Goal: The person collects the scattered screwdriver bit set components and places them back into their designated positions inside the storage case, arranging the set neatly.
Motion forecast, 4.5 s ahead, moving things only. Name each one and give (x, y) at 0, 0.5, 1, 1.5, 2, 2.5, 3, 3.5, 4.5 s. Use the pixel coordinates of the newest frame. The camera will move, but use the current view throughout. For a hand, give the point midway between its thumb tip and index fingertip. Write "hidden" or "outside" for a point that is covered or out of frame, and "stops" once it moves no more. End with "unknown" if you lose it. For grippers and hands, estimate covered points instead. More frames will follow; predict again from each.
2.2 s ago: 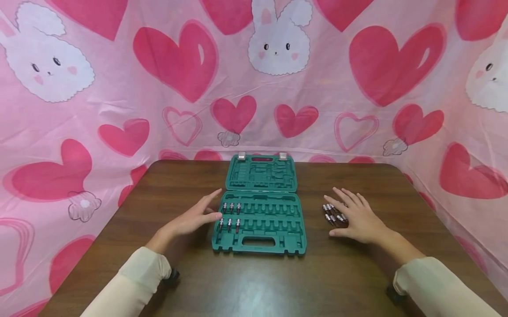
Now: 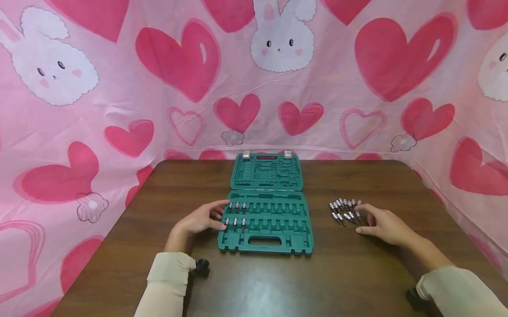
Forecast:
silver socket screwdriver bit: (357, 216) (357, 216) (357, 216) (357, 216) (361, 219) (361, 218) (362, 216) (349, 208) (323, 201)
right hand: (357, 222) (357, 219) (358, 218) (359, 219) (362, 223) (362, 222) (363, 219) (350, 211) (323, 203)

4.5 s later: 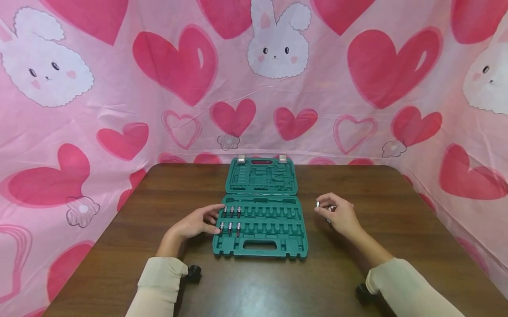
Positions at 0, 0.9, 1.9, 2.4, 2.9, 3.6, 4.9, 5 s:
silver socket screwdriver bit: (317, 205) (297, 207) (279, 205) (271, 206) (262, 206) (256, 206) (246, 210) (246, 210)
right hand: (318, 207) (296, 208) (278, 207) (270, 208) (262, 208) (254, 209) (244, 211) (243, 211)

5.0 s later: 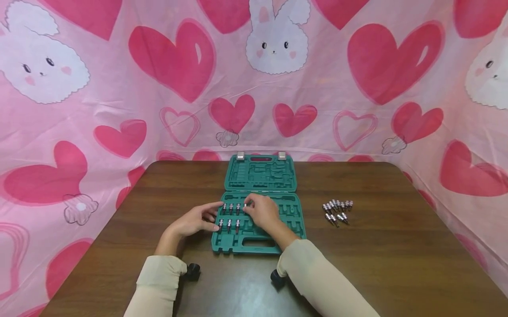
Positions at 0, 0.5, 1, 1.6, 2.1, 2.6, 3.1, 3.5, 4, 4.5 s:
right hand: (242, 208) (243, 206) (244, 206) (243, 207) (244, 209) (253, 212) (270, 213) (280, 215) (294, 217) (308, 221)

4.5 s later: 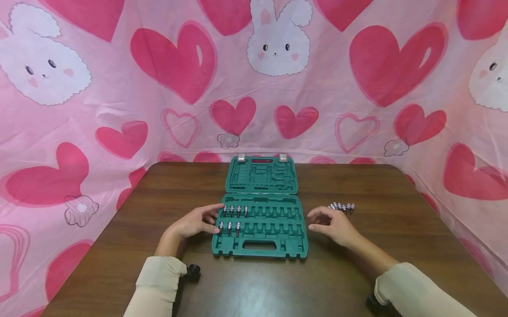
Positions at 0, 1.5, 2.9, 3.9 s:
right hand: (309, 224) (341, 222) (345, 224) (352, 225)

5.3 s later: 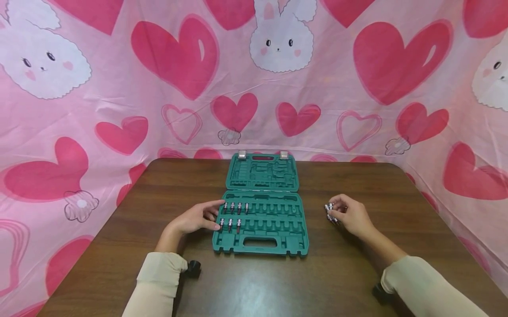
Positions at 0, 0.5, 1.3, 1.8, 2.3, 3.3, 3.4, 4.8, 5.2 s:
silver socket screwdriver bit: (330, 207) (321, 207) (308, 207) (297, 205) (286, 205) (269, 203) (267, 203) (257, 205) (255, 206)
right hand: (332, 210) (322, 209) (308, 209) (297, 207) (285, 206) (267, 205) (266, 206) (255, 206) (253, 208)

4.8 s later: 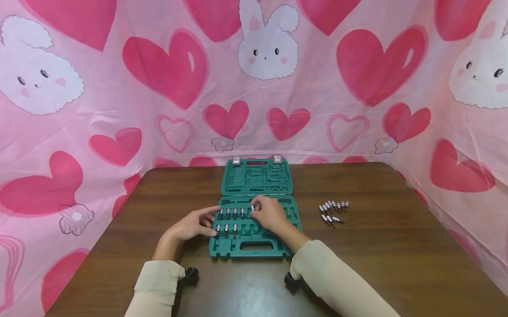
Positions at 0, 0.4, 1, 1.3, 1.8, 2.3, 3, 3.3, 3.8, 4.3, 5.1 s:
right hand: (251, 211) (248, 212) (247, 211) (247, 209) (248, 210) (248, 210) (255, 203) (263, 202) (278, 201) (291, 204) (315, 210)

